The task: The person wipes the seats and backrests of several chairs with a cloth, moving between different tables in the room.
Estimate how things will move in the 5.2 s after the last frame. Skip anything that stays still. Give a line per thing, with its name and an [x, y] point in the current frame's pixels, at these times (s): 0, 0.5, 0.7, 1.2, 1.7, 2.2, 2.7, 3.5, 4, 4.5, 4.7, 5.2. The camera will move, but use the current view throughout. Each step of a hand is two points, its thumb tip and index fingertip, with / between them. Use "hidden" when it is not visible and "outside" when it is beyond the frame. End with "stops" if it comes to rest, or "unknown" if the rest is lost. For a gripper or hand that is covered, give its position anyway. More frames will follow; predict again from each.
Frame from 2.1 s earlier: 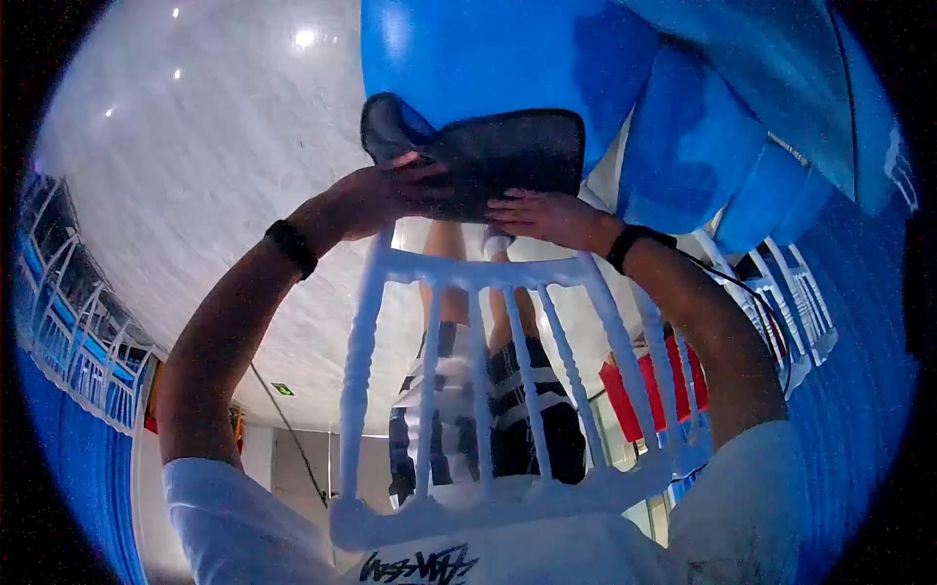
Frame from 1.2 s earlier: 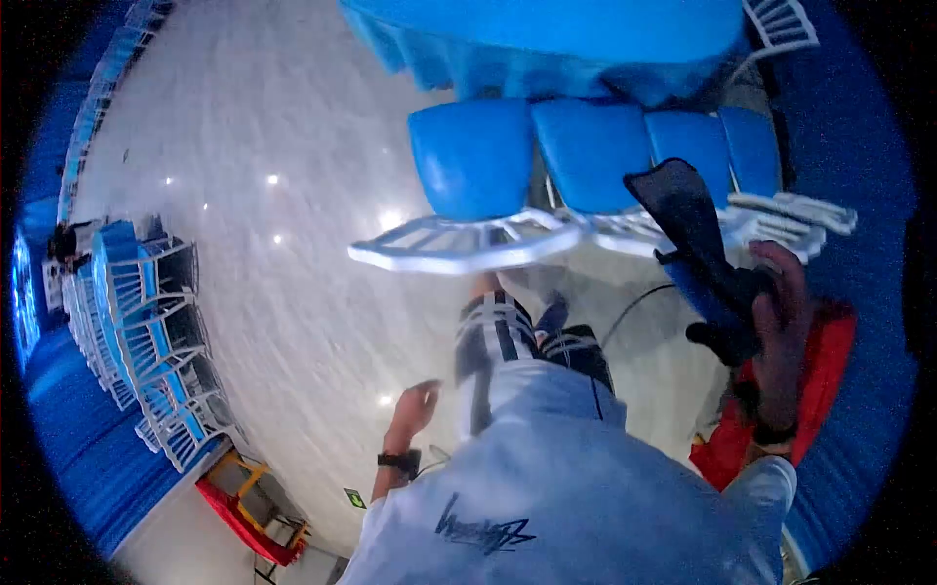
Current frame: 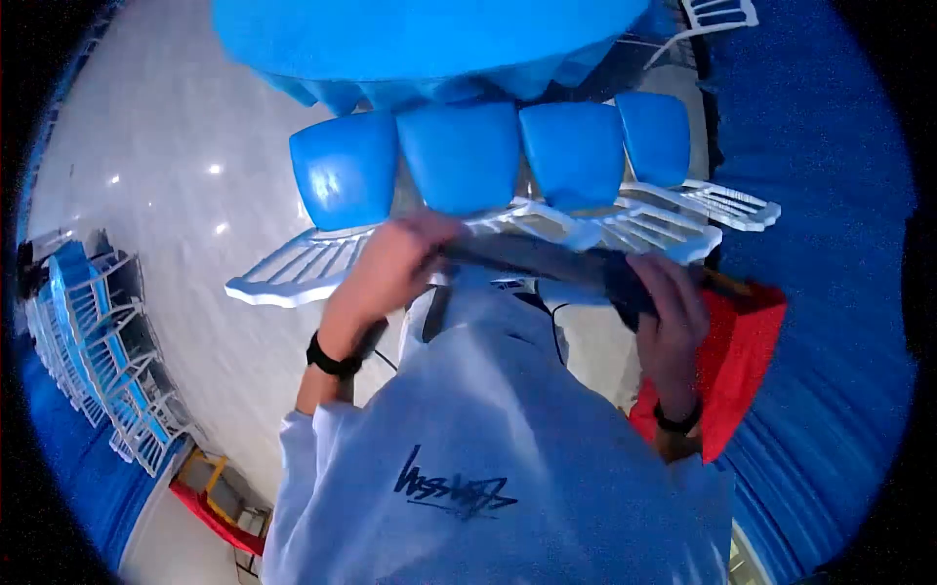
blue and gray cleaning cloth: [545, 263] [535, 197] [505, 192] [461, 135] [449, 120] [460, 160] [487, 121] [455, 155] [482, 167] [447, 141] [442, 159] [434, 217]
left hand: [441, 259]/[460, 237] [451, 225]/[448, 199] [447, 133]/[447, 130] [445, 157]/[449, 137] [436, 107]/[430, 106] [447, 186]/[449, 162] [481, 112]/[473, 103] [440, 176]/[442, 154] [461, 182]/[477, 175] [434, 143]/[438, 123] [420, 168]/[427, 163] [429, 221]/[434, 218]
right hand: [660, 304]/[638, 262] [617, 169]/[604, 159] [533, 123]/[524, 118] [486, 155]/[471, 144] [455, 108]/[451, 97] [470, 183]/[454, 175] [494, 119]/[486, 105] [470, 180]/[452, 174] [512, 175]/[500, 179] [455, 142]/[448, 125] [445, 174]/[435, 169] [438, 215]/[439, 221]

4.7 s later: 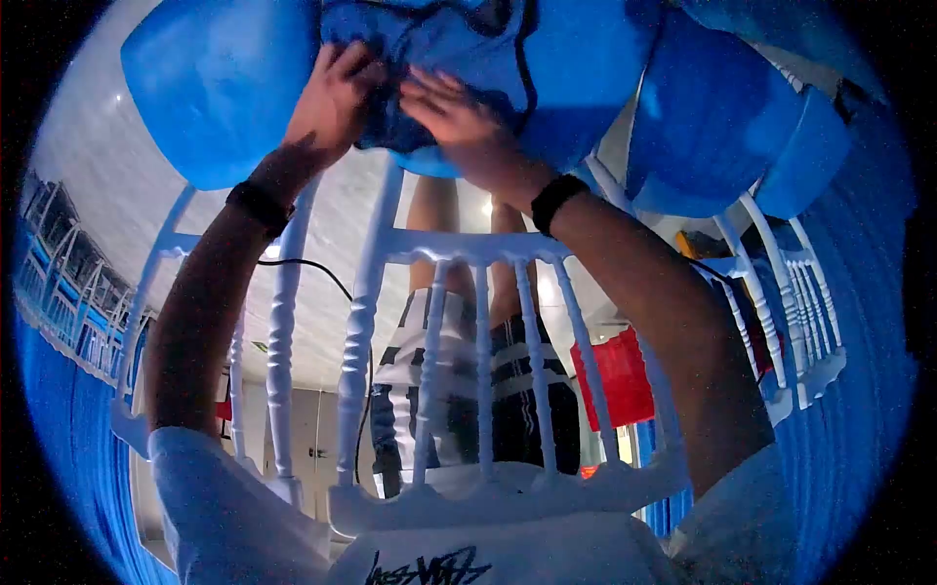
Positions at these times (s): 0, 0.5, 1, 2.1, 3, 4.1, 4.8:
blue and gray cleaning cloth: [427, 66] [392, 201] [447, 387] outside [728, 529] [731, 443] [773, 478]
left hand: [362, 86]/[383, 71] [377, 223]/[393, 194] [401, 409]/[417, 369] outside/[585, 584] [704, 552]/[710, 542] [690, 479]/[689, 475] [780, 480]/[799, 461]
right hand: [428, 116]/[400, 99] [401, 195]/[401, 205] [482, 415]/[466, 414] outside/[622, 580] [735, 519]/[743, 520] [711, 456]/[715, 449] [792, 461]/[804, 441]

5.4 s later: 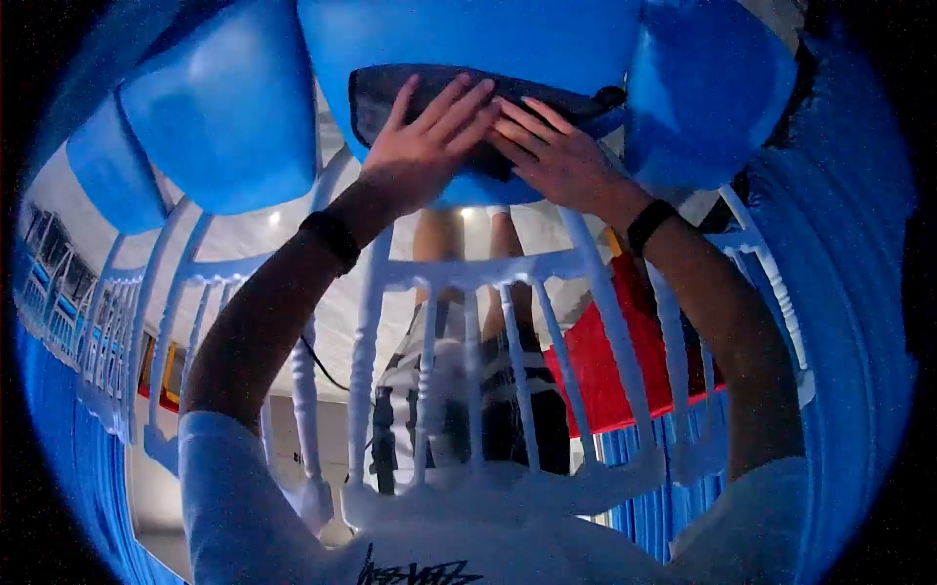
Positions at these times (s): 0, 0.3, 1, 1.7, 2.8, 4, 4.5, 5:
blue and gray cleaning cloth: [480, 117] [479, 66] [446, 53] [565, 62] [465, 147] [516, 131] [381, 1] [435, 135]
left hand: [460, 147]/[500, 107] [470, 97]/[510, 54] [426, 80]/[439, 23] [553, 77]/[585, 38] [454, 197]/[451, 133] [486, 164]/[522, 127] [366, 9]/outside [448, 143]/[405, 117]
right hand: [517, 162]/[490, 129] [520, 111]/[491, 81] [459, 94]/[425, 63] [612, 92]/[577, 83] [517, 165]/[484, 170] [567, 178]/[527, 169] [412, 4]/outside [438, 160]/[407, 147]

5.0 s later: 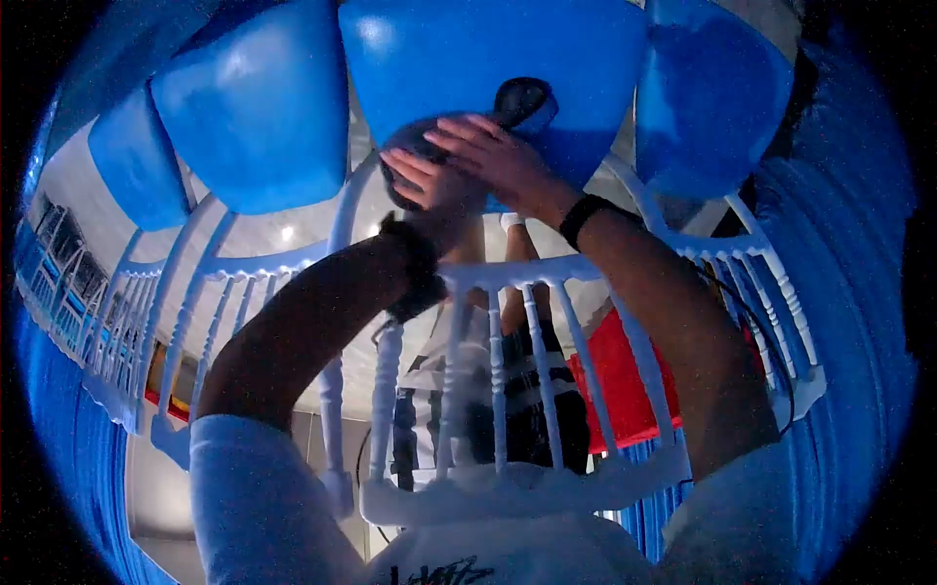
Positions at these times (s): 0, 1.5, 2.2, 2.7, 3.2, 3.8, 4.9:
blue and gray cleaning cloth: [461, 143] [679, 559] outside [673, 555] [721, 570] [786, 536] [814, 248]
left hand: [473, 151]/[432, 125] [377, 555]/[341, 546] [344, 564]/[331, 552] [505, 521]/[492, 512] [702, 572]/[720, 566] [762, 551]/[791, 538] [792, 273]/[789, 265]
right hand: [465, 167]/[436, 154] [687, 561]/[684, 554] outside [695, 550]/[691, 548] [721, 573]/[742, 570] [798, 522]/[809, 526] [824, 239]/[837, 234]

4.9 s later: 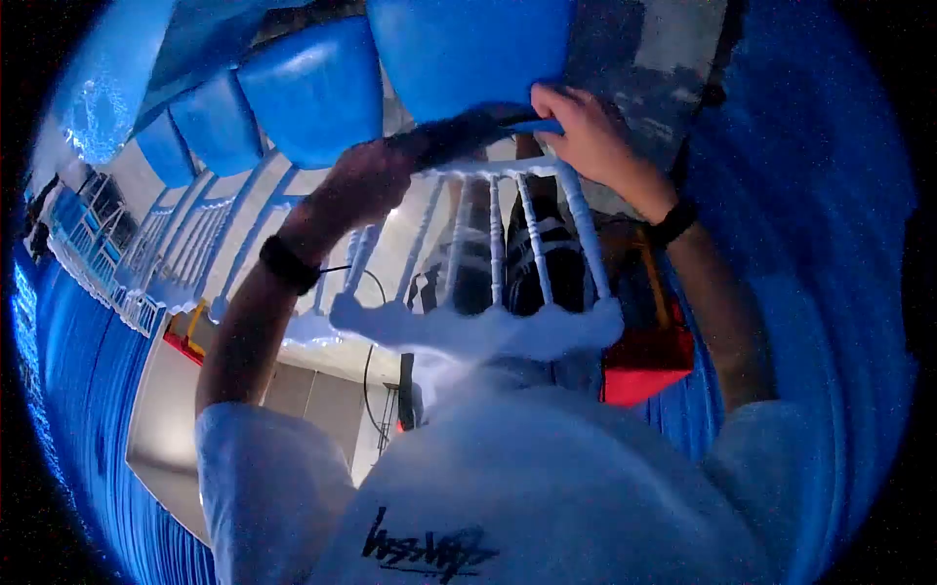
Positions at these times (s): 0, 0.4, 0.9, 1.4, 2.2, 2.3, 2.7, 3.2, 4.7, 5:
blue and gray cleaning cloth: [471, 135] [481, 109] [431, 40] [429, 25] [438, 10] [451, 7] [481, 18] [410, 6] outside [519, 28]
left hand: [407, 163]/[413, 159] [419, 164]/[431, 160] [396, 47]/[393, 27] [410, 36]/[403, 9] outside outside [499, 32]/outside outside outside [525, 43]/[543, 11]
right hand: [538, 126]/[549, 111] [523, 131]/[529, 126] [459, 27]/[449, 5] [431, 60]/[410, 31] [461, 7]/outside [478, 12]/outside [519, 43]/[524, 16] outside [532, 8]/outside [540, 77]/[532, 51]

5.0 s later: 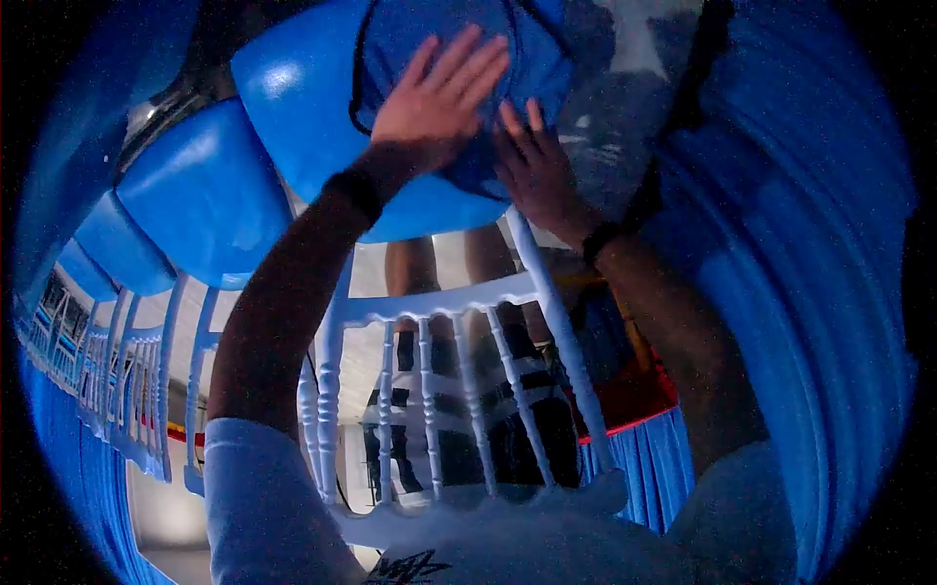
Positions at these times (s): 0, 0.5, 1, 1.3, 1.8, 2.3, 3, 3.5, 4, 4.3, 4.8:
blue and gray cleaning cloth: [466, 88] [409, 193] [310, 139] [325, 169] [577, 279] [635, 394] [602, 503] [676, 459] [797, 369] [855, 378] hidden
left hand: [478, 115]/[506, 60] [402, 250]/[431, 231] [294, 189]/[302, 153] [320, 203]/[309, 154] [269, 505]/[264, 473] [324, 582]/[320, 576] outside unknown
right hand: [501, 160]/[488, 124] [483, 230]/[477, 231] [369, 177]/[330, 178] [361, 210]/[352, 203] [601, 278]/[601, 269] [658, 404]/[668, 379] [614, 511]/[617, 498] [708, 463]/[710, 445] [811, 367]/[811, 348] [871, 373]/[865, 361] unknown

